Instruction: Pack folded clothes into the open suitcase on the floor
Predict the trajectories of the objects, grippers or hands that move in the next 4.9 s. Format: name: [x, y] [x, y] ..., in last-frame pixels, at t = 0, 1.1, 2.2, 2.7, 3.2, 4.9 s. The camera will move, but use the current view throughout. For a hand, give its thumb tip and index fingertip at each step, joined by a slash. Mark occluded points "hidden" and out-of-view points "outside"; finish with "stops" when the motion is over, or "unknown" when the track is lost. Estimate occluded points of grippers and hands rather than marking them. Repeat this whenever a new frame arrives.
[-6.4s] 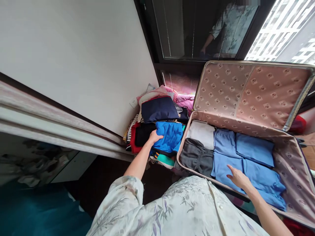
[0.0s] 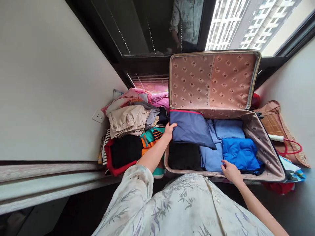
cream elastic-waist shorts: [127, 121] [127, 121] [128, 119] [128, 116] [158, 141] [195, 151]
left hand: [179, 123]/[176, 120] [183, 137]/[182, 129] [139, 126]/[134, 119] [124, 114]/[124, 115] [178, 163]/[178, 153] [178, 157]/[179, 148]
right hand: [222, 165]/[221, 161] [192, 149]/[188, 136] [191, 150]/[189, 142] [181, 144]/[180, 139] [169, 144]/[170, 141] unknown

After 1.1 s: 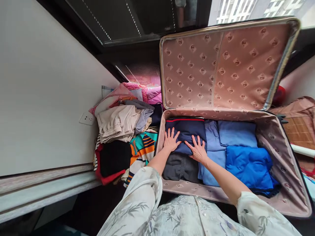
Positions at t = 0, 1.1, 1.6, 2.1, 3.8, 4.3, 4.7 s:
cream elastic-waist shorts: [117, 123] [118, 122] [114, 120] [149, 152] [189, 165] [187, 166] [187, 162]
left hand: [181, 141]/[179, 131] [128, 130]/[123, 121] [107, 120]/[108, 119] [166, 183]/[168, 169] [171, 169]/[173, 158] [178, 178]/[182, 159] [172, 179]/[182, 156]
right hand: [190, 156]/[186, 142] [188, 158]/[187, 148] [174, 155]/[175, 147] [158, 156]/[161, 151] unknown

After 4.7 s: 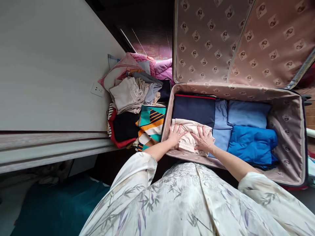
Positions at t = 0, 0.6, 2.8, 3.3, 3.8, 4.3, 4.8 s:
off-white folded garment: [127, 94] [127, 94] [198, 140] [223, 140] [246, 127] [252, 111] [251, 114]
left hand: [176, 149]/[186, 131] [154, 110]/[154, 104] [191, 135]/[198, 134] [206, 137]/[210, 134] [225, 126]/[228, 125] unknown
right hand: [196, 148]/[191, 133] [195, 145]/[192, 136] [219, 140]/[206, 140] [244, 146]/[238, 139] [259, 122]/[258, 119] [261, 115]/[271, 106] [241, 112]/[244, 108]

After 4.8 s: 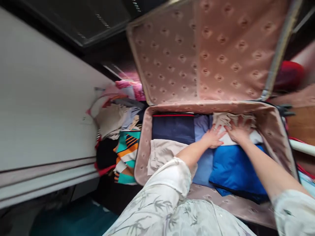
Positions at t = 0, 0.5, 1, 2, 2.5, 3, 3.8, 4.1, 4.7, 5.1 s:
khaki folded trousers: [111, 119] [111, 119] [107, 120] [109, 121] [108, 121] [131, 133] [217, 174] [230, 165] [231, 162] [229, 160]
left hand: [221, 144]/[225, 133] [134, 137]/[135, 130] [115, 127]/[115, 126] [109, 137]/[114, 128] [90, 125]/[94, 122] unknown
right hand: [224, 126]/[228, 121] [216, 139]/[223, 129] [197, 163]/[203, 157] [157, 162]/[164, 155] [160, 164]/[166, 158] [130, 192]/[144, 151] [240, 202]/[235, 186] [259, 185]/[258, 174] [257, 178]/[263, 167] [249, 184]/[241, 160]

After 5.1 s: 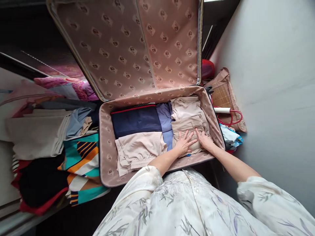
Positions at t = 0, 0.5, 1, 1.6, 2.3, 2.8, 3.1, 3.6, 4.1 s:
hair dryer with red cord: [221, 110] [221, 110] hidden hidden [174, 117] [169, 118] [167, 119] [171, 120] [171, 120]
left hand: [191, 152]/[198, 140] [177, 156]/[179, 149] [154, 164]/[156, 160] [152, 161]/[155, 157] [138, 168]/[142, 163] [137, 171]/[141, 165] [139, 170]/[142, 165] [148, 163]/[151, 158] [162, 129]/[162, 127]
right hand: [203, 143]/[196, 130] [221, 119]/[224, 104] unknown

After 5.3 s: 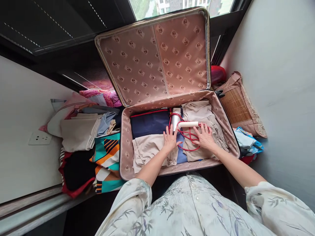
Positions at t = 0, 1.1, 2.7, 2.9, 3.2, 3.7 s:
hair dryer with red cord: [181, 123] [180, 124] [177, 123] [177, 124] [174, 118] [175, 119]
left hand: [180, 140]/[176, 126] [179, 129]/[170, 119] [192, 133]/[198, 123] [190, 130]/[197, 124] [184, 124]/[188, 115] [182, 125]/[186, 114]
right hand: [193, 140]/[194, 126] [192, 131]/[195, 128] [203, 121]/[201, 116] [206, 122]/[202, 116] [204, 126]/[199, 119] [198, 134]/[193, 133]

